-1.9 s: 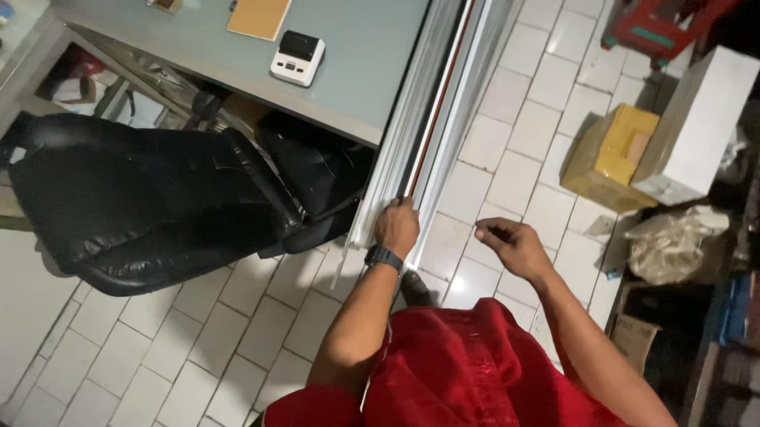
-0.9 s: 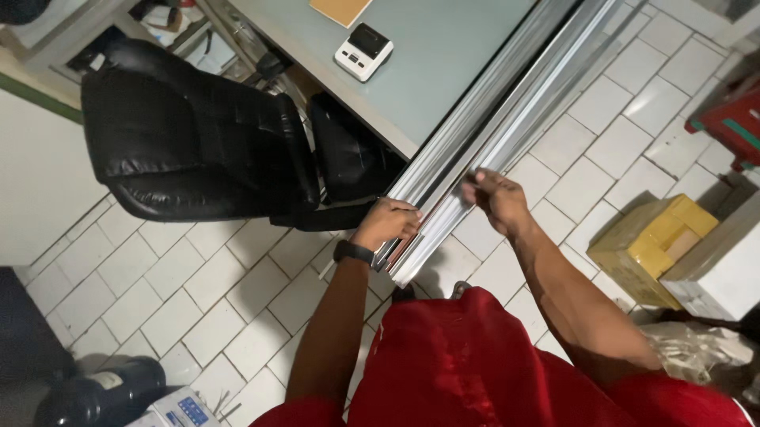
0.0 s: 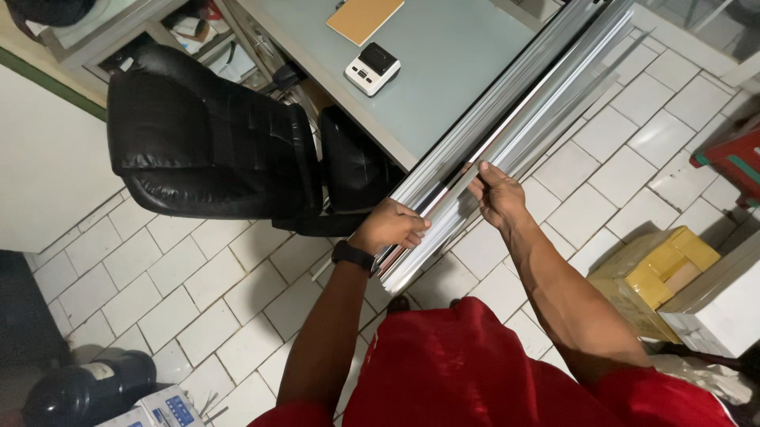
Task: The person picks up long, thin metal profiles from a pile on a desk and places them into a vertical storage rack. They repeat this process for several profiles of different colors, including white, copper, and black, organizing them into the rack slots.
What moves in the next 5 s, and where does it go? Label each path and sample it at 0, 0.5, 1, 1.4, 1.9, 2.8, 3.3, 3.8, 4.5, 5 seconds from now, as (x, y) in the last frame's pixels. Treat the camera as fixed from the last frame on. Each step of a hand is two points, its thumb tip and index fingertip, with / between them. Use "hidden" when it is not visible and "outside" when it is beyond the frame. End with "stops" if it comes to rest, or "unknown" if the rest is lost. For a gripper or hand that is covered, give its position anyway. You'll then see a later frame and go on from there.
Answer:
long silver-white metal profile: (527, 113) (527, 112) (530, 111) (530, 111) (529, 112) (528, 119) (531, 131) (540, 142) (538, 140) (533, 136)
left hand: (427, 223)/(426, 227) (431, 225)/(427, 227) (431, 225)/(427, 227) (430, 224)/(424, 226) (431, 222)/(427, 227) (417, 227)/(416, 232) (411, 239)/(416, 238) (408, 243)/(405, 236) (411, 243)/(414, 237) (391, 241)/(392, 229)
right hand: (483, 164)/(481, 164) (483, 163)/(480, 162) (485, 164)/(482, 163) (482, 164)/(479, 164) (483, 165)/(480, 165) (485, 171)/(481, 171) (488, 183)/(484, 187) (488, 191)/(485, 191) stops

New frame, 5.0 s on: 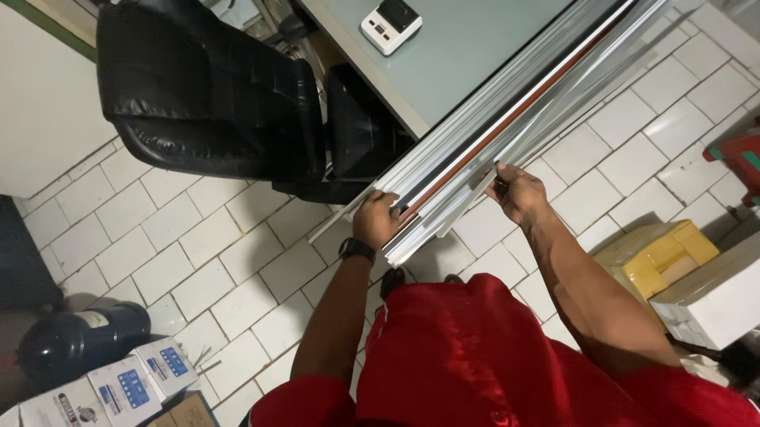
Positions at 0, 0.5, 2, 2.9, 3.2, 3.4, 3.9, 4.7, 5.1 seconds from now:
long silver-white metal profile: (558, 109) (557, 106) (528, 104) (498, 50) outside outside outside outside outside
left hand: (395, 211)/(397, 198) (390, 208)/(397, 207) (428, 202)/(430, 204) (336, 218)/(335, 209) (277, 233)/(275, 224) (184, 266)/(178, 251) outside outside outside
right hand: (501, 165)/(499, 168) (500, 162)/(497, 164) (467, 158)/(466, 164) (440, 110)/(441, 115) (335, 132)/(332, 120) (215, 152)/(211, 134) outside outside outside

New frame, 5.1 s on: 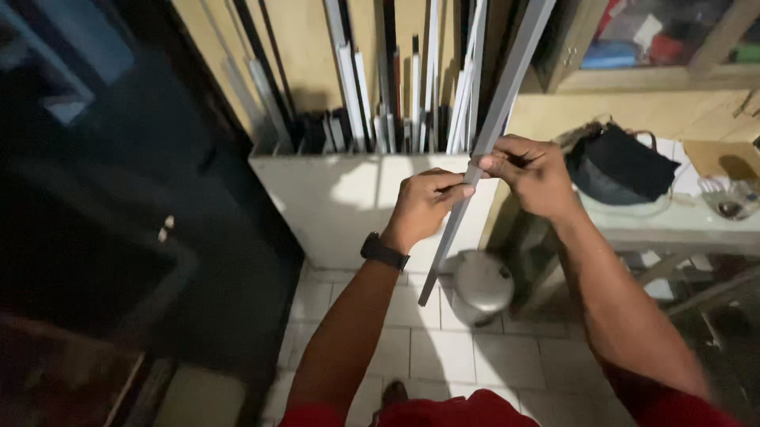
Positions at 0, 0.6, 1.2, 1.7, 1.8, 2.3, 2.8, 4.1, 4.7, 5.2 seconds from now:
long silver-white metal profile: (496, 119) outside outside outside outside outside outside outside stops
left hand: (471, 188)/(469, 178) (440, 46)/(441, 35) (426, 32)/(427, 22) (419, 62)/(416, 55) (414, 58)/(413, 51) (420, 67)/(418, 65) (418, 98)/(416, 94) (419, 121)/(412, 120) (416, 141)/(416, 150) (417, 169)/(421, 164)
right hand: (482, 160)/(483, 147) (445, 11)/(445, 2) (426, 2)/(429, 4) (411, 56)/(417, 47) (410, 60)/(415, 49) (416, 85)/(417, 81) (423, 37)/(427, 32) (422, 94)/(413, 83) (421, 151)/(416, 139) (457, 194)/(455, 186)

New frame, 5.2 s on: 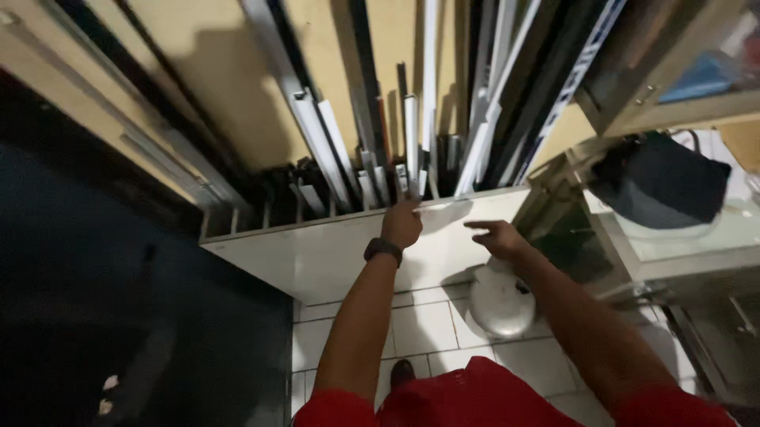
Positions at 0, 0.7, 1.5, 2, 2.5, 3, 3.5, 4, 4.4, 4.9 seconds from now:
left hand: (418, 212)/(419, 202) (538, 358)/(553, 347) outside unknown
right hand: (474, 239)/(468, 225) (639, 413)/(640, 396) outside unknown

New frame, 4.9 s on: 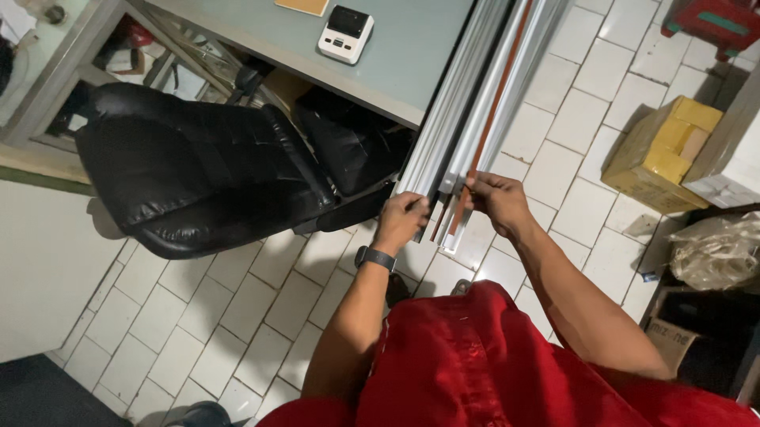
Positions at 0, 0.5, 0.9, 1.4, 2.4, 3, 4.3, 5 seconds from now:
thin copper-colored profile: (498, 95) (509, 92) (512, 87) (515, 81) (522, 78) (521, 76) (520, 97) (528, 103)
thin white metal profile: hidden hidden hidden (510, 82) (516, 79) (515, 77) (515, 99) (523, 105)
left hand: (427, 201)/(428, 199) (444, 238)/(441, 236) (444, 230)/(444, 226) (456, 230)/(452, 223) (456, 232)/(454, 224) (456, 231)/(453, 221) (444, 226)/(459, 208) (395, 205)/(396, 200)
right hand: (466, 180)/(467, 177) (479, 185)/(470, 180) (469, 184)/(469, 184) (458, 183)/(462, 186) (468, 180)/(464, 183) (469, 183)/(468, 188) (477, 178)/(479, 181) (494, 192)/(489, 193)

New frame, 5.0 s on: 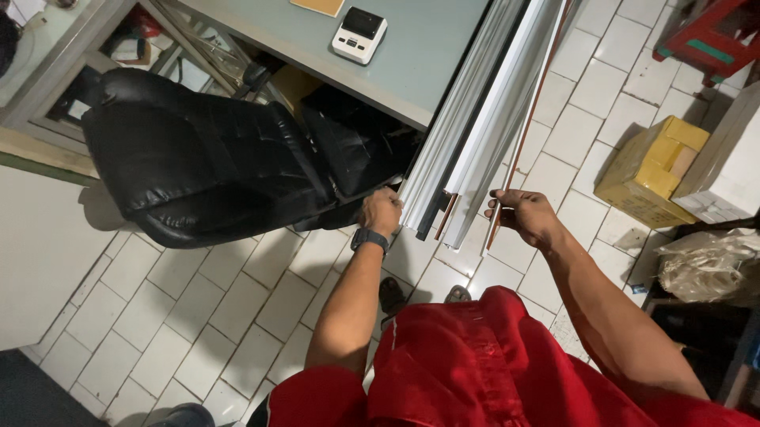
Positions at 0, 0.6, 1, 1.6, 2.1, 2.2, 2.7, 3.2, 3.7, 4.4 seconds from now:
thin copper-colored profile: (531, 109) (534, 108) (536, 107) (538, 107) (521, 110) (520, 108) (522, 106) (520, 104) (518, 107) (509, 110)
thin white metal profile: (527, 109) (530, 108) (533, 111) (534, 106) (515, 113) (515, 111) (517, 106) (514, 106) (514, 106) (503, 110)
left hand: (398, 203)/(398, 199) (465, 192)/(465, 187) (464, 191)/(462, 183) (469, 199)/(461, 197) (461, 237)/(461, 237) (459, 241)/(459, 241) (470, 240)/(465, 241) (411, 200)/(399, 198) (408, 204)/(409, 208) (460, 224)/(453, 226)
right hand: (497, 192)/(491, 194) (498, 194)/(493, 197) (492, 193)/(490, 202) (488, 195)/(489, 207) (479, 192)/(475, 197) (479, 192)/(475, 196) (475, 187)/(472, 193) (471, 185)/(469, 191) (474, 187)/(471, 190) (461, 189)/(459, 193)

